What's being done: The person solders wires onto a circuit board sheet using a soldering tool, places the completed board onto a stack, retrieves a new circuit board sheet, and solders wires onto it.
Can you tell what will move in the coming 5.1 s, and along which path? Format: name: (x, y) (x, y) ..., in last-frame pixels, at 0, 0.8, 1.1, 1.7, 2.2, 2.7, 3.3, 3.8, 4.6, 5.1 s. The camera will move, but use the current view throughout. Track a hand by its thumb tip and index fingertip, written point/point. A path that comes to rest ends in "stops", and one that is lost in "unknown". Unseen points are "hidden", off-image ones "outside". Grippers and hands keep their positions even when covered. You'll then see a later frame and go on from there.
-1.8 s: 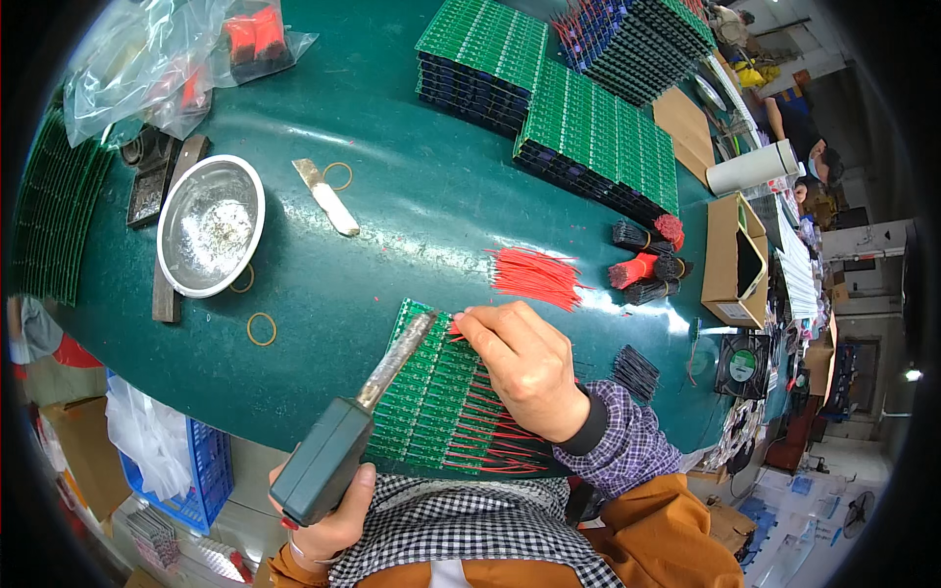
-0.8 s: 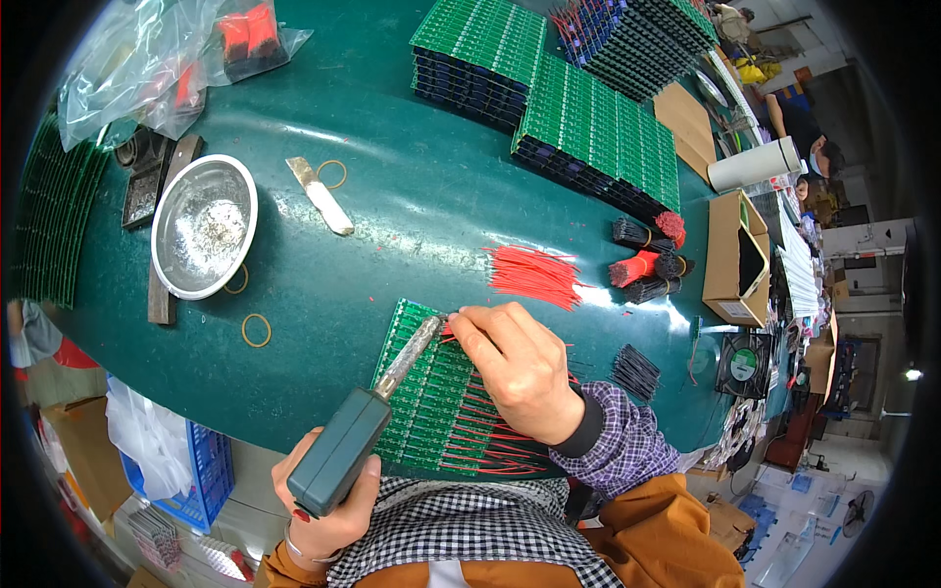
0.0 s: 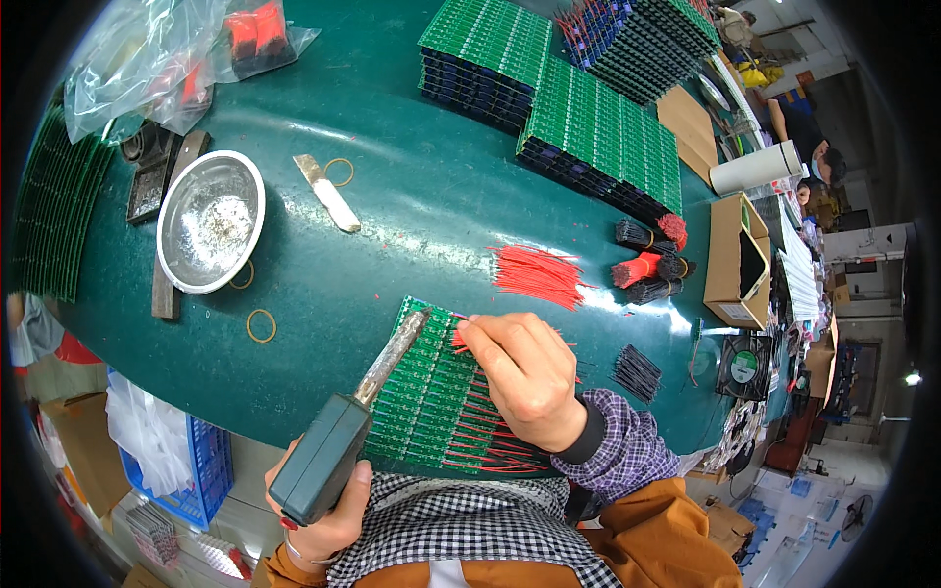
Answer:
dark green soldering gun: (332, 441) (349, 442) (345, 446) (330, 449) (337, 450) (345, 448) (325, 459) (332, 460) (336, 465) (313, 470)
small bunch of red wires: (460, 338) (452, 341) (450, 341) (464, 343) (449, 353) (446, 353) (446, 353) (444, 362) (444, 363) (450, 369)
left hand: (361, 467)/(338, 443) (368, 470)/(353, 445) (367, 474)/(353, 450) (358, 475)/(336, 450) (361, 476)/(340, 447) (365, 476)/(350, 450) (355, 483)/(334, 457) (357, 486)/(337, 459) (360, 490)/(343, 463) (344, 491)/(321, 467)
right hand: (487, 350)/(470, 321) (468, 359)/(460, 327) (467, 357)/(460, 327) (486, 359)/(473, 329) (472, 368)/(459, 337) (469, 369)/(457, 337) (471, 367)/(457, 339) (468, 374)/(454, 348) stops

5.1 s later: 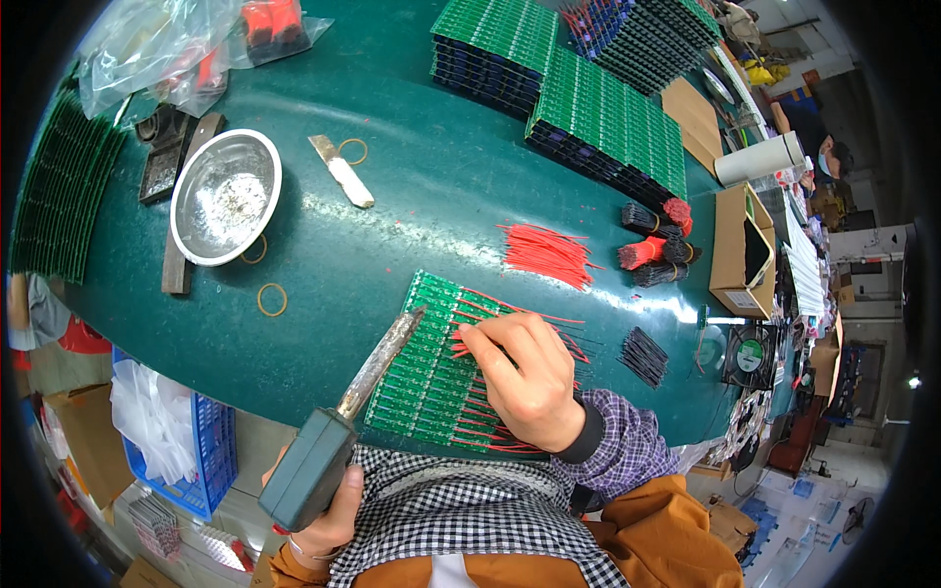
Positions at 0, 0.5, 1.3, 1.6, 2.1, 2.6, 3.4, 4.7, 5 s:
dark green soldering gun: (319, 451) (335, 447) (335, 452) (329, 454) (335, 456) (341, 455) (321, 464) (323, 469) (325, 471)
small bunch of red wires: (460, 345) (452, 351) (448, 349) (448, 351) (446, 359) (445, 360) (448, 371) (446, 374) (443, 382)
left hand: (350, 473)/(327, 448) (357, 472)/(340, 446) (357, 478)/(343, 453) (357, 481)/(338, 455) (358, 480)/(340, 453) (360, 482)/(346, 458) (349, 487)/(330, 464) (349, 493)/(332, 472) (349, 495)/(332, 473)
right hand: (480, 352)/(469, 328) (469, 362)/(463, 335) (470, 364)/(462, 335) (472, 361)/(461, 334) (468, 371)/(457, 345) (466, 373)/(455, 346) (465, 380)/(460, 352) (463, 383)/(455, 356) (463, 391)/(451, 365)

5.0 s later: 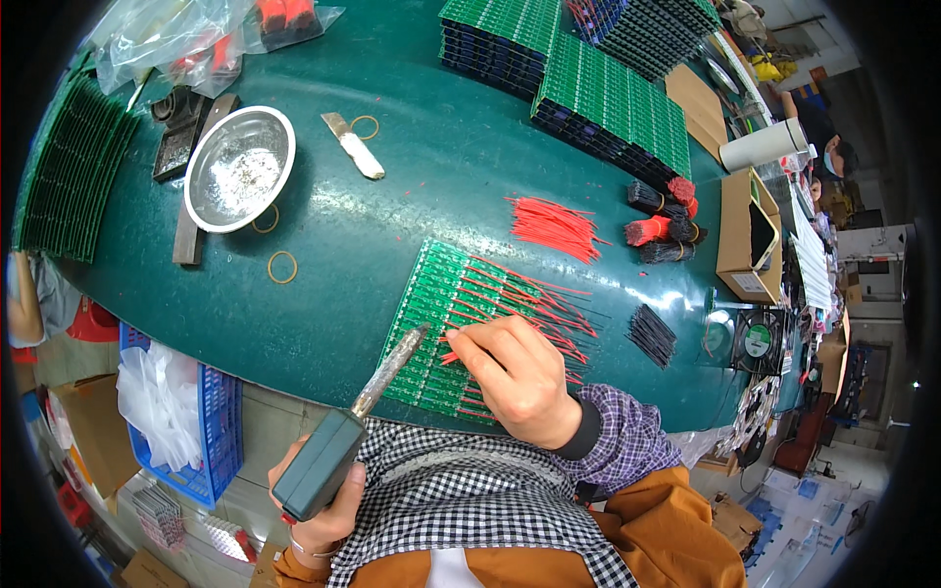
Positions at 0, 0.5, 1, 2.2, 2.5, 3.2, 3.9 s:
small bunch of red wires: (450, 353) (449, 354) (447, 353) (446, 364) (445, 364) (445, 373) (444, 372)
right hand: (471, 363)/(458, 334) (467, 364)/(457, 336) (469, 362)/(456, 335) (464, 372)/(456, 345) (464, 371)/(456, 344) (464, 382)/(453, 354) (461, 380)/(454, 353)

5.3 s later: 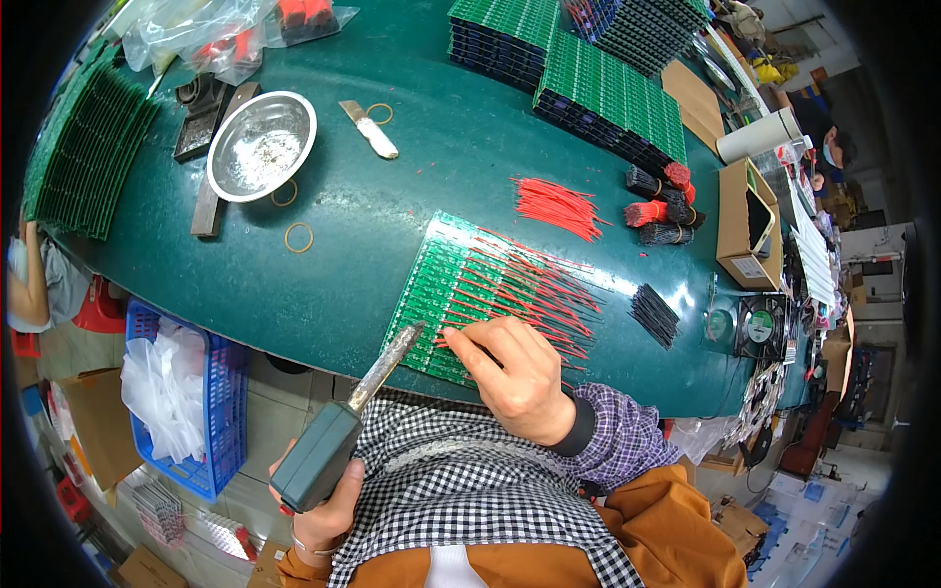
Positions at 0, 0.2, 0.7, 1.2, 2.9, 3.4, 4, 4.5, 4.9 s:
small bunch of red wires: (444, 341) (443, 342) (443, 342) (443, 341) (443, 343) (451, 346) (462, 350) (508, 361) (478, 364)
right hand: (463, 361)/(455, 331) (464, 358)/(456, 332) (464, 356)/(453, 335) (465, 355)/(454, 334) (463, 351)/(454, 338) (469, 355)/(457, 341) (478, 357)/(470, 347) (525, 372)/(518, 362) (496, 367)/(491, 358)

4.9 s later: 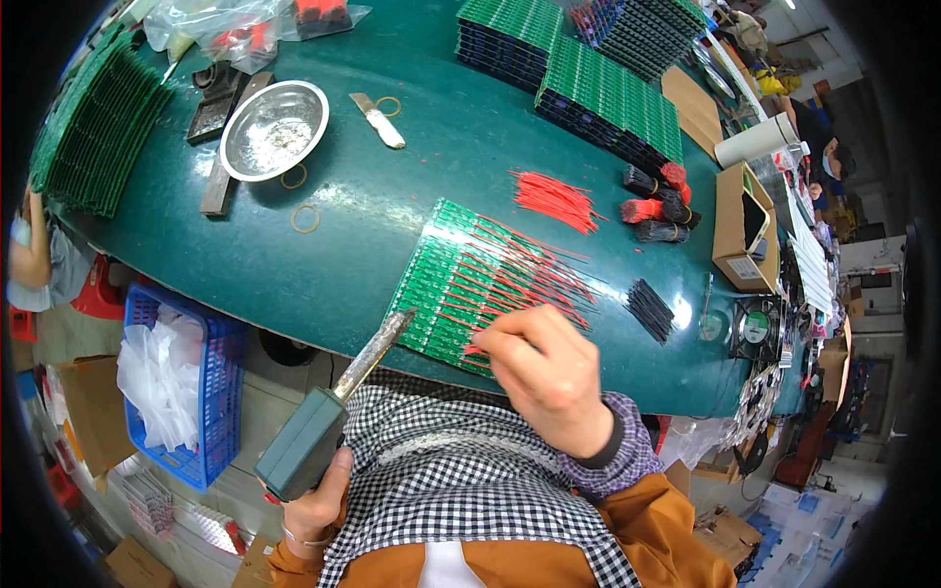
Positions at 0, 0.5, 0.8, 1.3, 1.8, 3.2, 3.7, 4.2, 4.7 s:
dark green soldering gun: (313, 429) (326, 433) (332, 433) (325, 440) (321, 440) (325, 444) (319, 445) (321, 447) (327, 448)
small bunch of red wires: (475, 347) (438, 341) (439, 342) (437, 343) (438, 343) (436, 348) (436, 350) (437, 361) (437, 363)
right hand: (492, 352)/(488, 340) (464, 343)/(449, 328) (463, 349)/(452, 334) (463, 351)/(451, 333) (463, 349)/(448, 331) (460, 353)/(448, 335) (456, 353)/(448, 339) stops

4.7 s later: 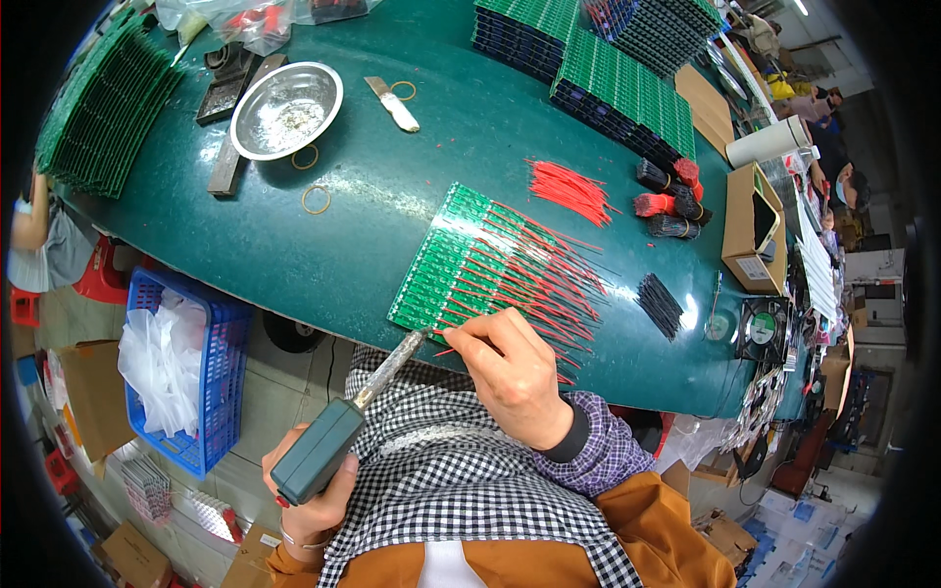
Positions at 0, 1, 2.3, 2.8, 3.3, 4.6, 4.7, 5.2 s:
dark green soldering gun: (329, 435) (312, 431) (269, 386) (273, 382) (276, 375) (337, 326) (342, 326) (365, 316)
small bunch of black wires: hidden (663, 298) (637, 295) (648, 293) (631, 272) (491, 216) stops
left hand: (347, 466)/(334, 440) (337, 459)/(320, 432) (300, 409)/(285, 376) (310, 399)/(292, 365) (316, 403)/(288, 361) (357, 366)/(333, 319) (361, 366)/(339, 322) (387, 348)/(370, 320)
right hand: (464, 347)/(453, 331) (475, 347)/(468, 332) (649, 302)/(652, 287) (659, 303)/(660, 288) (650, 289)/(648, 281) (508, 252)/(500, 221) stops

